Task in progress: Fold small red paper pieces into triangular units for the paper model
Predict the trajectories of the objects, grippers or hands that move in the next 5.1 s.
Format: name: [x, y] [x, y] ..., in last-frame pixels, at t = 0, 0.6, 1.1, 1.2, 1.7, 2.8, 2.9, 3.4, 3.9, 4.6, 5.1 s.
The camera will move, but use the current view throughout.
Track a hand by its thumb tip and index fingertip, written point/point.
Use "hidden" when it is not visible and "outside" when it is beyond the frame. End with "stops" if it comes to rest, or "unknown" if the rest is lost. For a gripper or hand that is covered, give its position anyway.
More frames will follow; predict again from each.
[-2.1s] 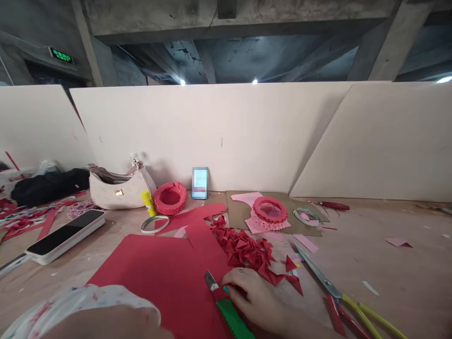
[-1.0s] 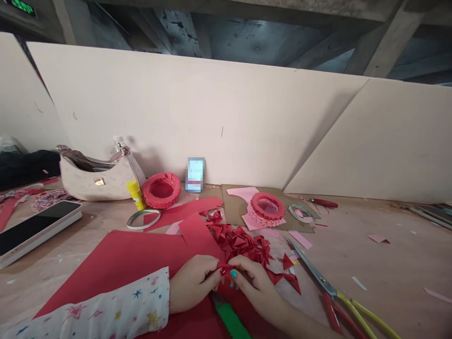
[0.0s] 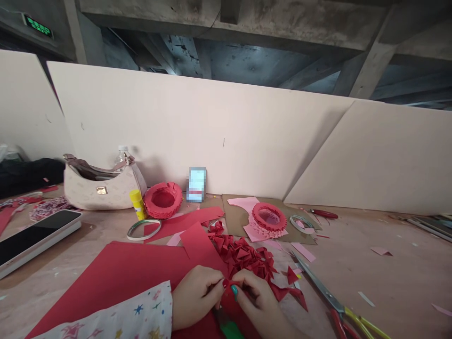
small red paper piece: [229, 292] [229, 291] [228, 297] [228, 297] [229, 299] [229, 306] [229, 308] [229, 307] [230, 295] [230, 298] [231, 298]
left hand: [223, 283]/[217, 305] [226, 279]/[219, 306] [227, 285]/[218, 314] [227, 288]/[217, 316] [230, 287]/[218, 319] [235, 291]/[216, 318] [235, 293]/[218, 318] [233, 293]/[213, 316] [228, 281]/[214, 309] [225, 285]/[215, 310] [220, 295]/[210, 303]
right hand: [234, 287]/[231, 292] [235, 284]/[233, 287] [231, 294]/[234, 293] [231, 296]/[234, 295] [231, 292]/[235, 294] [233, 302]/[236, 308] [233, 306]/[235, 311] [236, 309]/[240, 308] [238, 292]/[241, 285] [233, 280]/[236, 292] [232, 285]/[231, 295]

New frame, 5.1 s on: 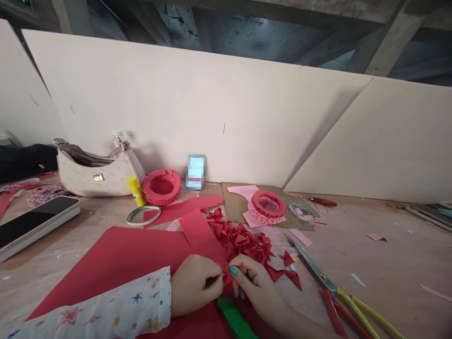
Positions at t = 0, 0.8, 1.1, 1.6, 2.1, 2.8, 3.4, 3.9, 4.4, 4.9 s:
small red paper piece: [228, 280] [227, 287] [227, 286] [226, 290] [225, 281] [227, 283] [227, 285] [224, 286] [223, 290] [225, 292]
left hand: [218, 276]/[208, 284] [219, 278]/[210, 287] [218, 283]/[211, 294] [215, 283]/[211, 293] [222, 270]/[215, 288] [222, 274]/[223, 296] [217, 281]/[222, 284] [216, 279]/[212, 284] [215, 281]/[214, 290] [221, 280]/[216, 290]
right hand: [229, 268]/[228, 277] [231, 278]/[231, 277] [236, 287]/[234, 290] [240, 292]/[237, 295] [232, 273]/[235, 282] [232, 272]/[234, 280] [230, 274]/[231, 283] [233, 279]/[226, 276] [237, 283]/[226, 285] [238, 288]/[228, 287]

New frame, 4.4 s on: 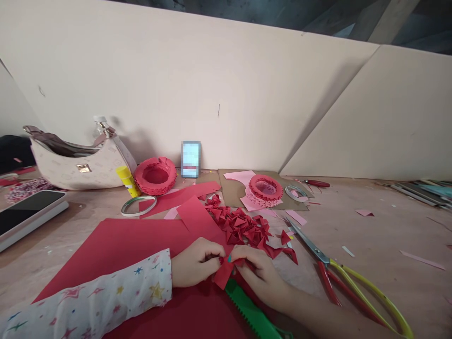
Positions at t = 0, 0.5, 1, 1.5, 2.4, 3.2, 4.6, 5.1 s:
small red paper piece: [225, 271] [226, 273] [227, 273] [227, 274] [227, 280] [228, 272] [228, 249] [228, 249]
right hand: [238, 263]/[227, 266] [239, 268]/[229, 268] [235, 261]/[230, 262] [236, 263]/[229, 263] [232, 264]/[226, 266] [231, 257]/[228, 255] [233, 254]/[233, 257] [234, 252]/[232, 252]

